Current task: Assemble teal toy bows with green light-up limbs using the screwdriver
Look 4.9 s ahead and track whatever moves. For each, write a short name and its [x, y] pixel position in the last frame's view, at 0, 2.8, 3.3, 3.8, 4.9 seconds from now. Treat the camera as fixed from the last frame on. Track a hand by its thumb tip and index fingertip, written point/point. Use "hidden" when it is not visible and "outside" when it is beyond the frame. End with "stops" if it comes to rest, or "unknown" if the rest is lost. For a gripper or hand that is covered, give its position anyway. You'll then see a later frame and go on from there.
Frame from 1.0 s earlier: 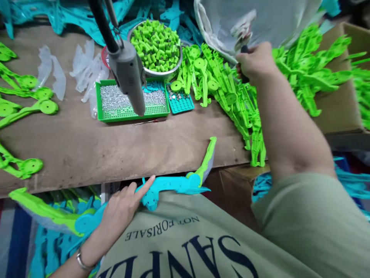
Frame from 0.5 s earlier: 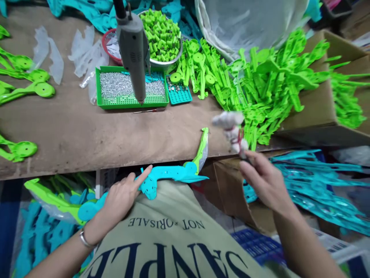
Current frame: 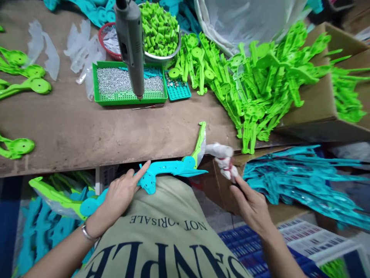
cloth-wrapped hammer with black handle: [229, 170] [131, 115] [178, 79] [210, 54] [208, 54]
teal toy bow with green limbs: [148, 177] [166, 181] [153, 174] [134, 144] [112, 133]
left hand: [134, 185]/[146, 163] [157, 173]/[176, 168] [151, 176]/[169, 169] [119, 140]/[138, 126] [165, 146]/[166, 147]
right hand: [228, 185]/[224, 170] [139, 134]/[137, 124] [179, 93]/[179, 109] [208, 48]/[215, 47] [171, 133]/[181, 139]

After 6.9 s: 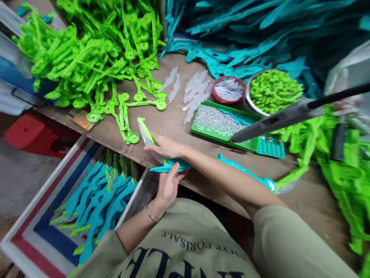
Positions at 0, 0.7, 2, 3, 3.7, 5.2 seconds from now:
left hand: [179, 162]/[178, 161] [165, 148]/[171, 163] [211, 172]/[213, 156] [215, 180]/[217, 153] [216, 184]/[217, 154] [208, 184]/[209, 183]
right hand: [145, 148]/[143, 140] [235, 181]/[235, 160] [230, 82]/[225, 84] [265, 169]/[262, 171] [246, 171]/[245, 176] [254, 192]/[249, 183]

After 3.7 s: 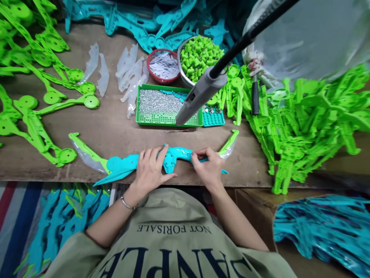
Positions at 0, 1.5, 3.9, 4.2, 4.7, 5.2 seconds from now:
teal toy bow with green limbs: [169, 158] [158, 168] hidden hidden hidden hidden
left hand: [176, 173]/[168, 145] [164, 182]/[159, 185] [214, 181]/[239, 188] [238, 189]/[257, 198] [254, 206]/[262, 210] [254, 219]/[257, 221]
right hand: [196, 152]/[196, 157] [203, 172]/[197, 165] [299, 223]/[295, 224] unknown

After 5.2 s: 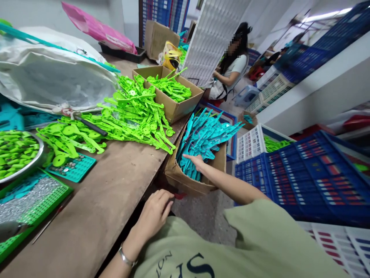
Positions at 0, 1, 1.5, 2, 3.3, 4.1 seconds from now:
bunch of teal bow shells: [203, 137] [206, 138] [206, 135] [208, 130] [201, 133] [195, 131]
left hand: [172, 202]/[175, 200] [170, 202]/[175, 199] [195, 160]/[192, 156] [193, 153]/[190, 146] [173, 144]/[166, 128] [178, 149]/[171, 132]
right hand: [188, 152]/[190, 152] [198, 150]/[201, 151] [195, 150]/[198, 152] [201, 153]/[202, 150] [181, 147]/[179, 148] [185, 149]/[185, 147]

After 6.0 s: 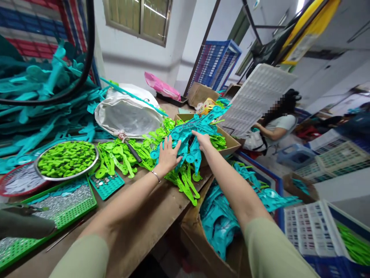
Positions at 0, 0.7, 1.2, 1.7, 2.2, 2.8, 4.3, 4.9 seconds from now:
bunch of teal bow shells: [188, 135] [185, 137] [183, 138] [164, 161] stops
teal bow half shell: hidden [245, 137] [321, 42] [266, 98] [131, 218] outside outside outside
thin red LED wire: hidden hidden hidden hidden hidden outside [65, 251] [60, 255]

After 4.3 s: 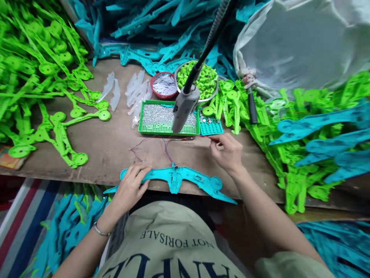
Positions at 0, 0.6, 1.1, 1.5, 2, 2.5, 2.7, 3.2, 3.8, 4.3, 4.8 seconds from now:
teal bow half shell: [175, 178] [175, 174] [172, 167] [172, 164] [172, 164] [172, 164] [172, 165] stops
left hand: [147, 178]/[153, 168] [148, 177]/[153, 167] [150, 165]/[148, 156] [145, 156]/[145, 153] [156, 169]/[159, 168] [160, 170]/[163, 167] [173, 181]/[172, 160] [175, 180]/[173, 155] [175, 181]/[175, 158] [175, 180]/[175, 156] [173, 179]/[173, 155]
right hand: [214, 141]/[208, 139] [183, 153]/[179, 155] [214, 124]/[207, 122] [211, 122]/[206, 120] [210, 122]/[205, 119] [208, 121]/[203, 121] [208, 123]/[203, 122] [206, 125]/[203, 122] [199, 162]/[197, 163] [197, 162]/[191, 163] [211, 145]/[205, 141]

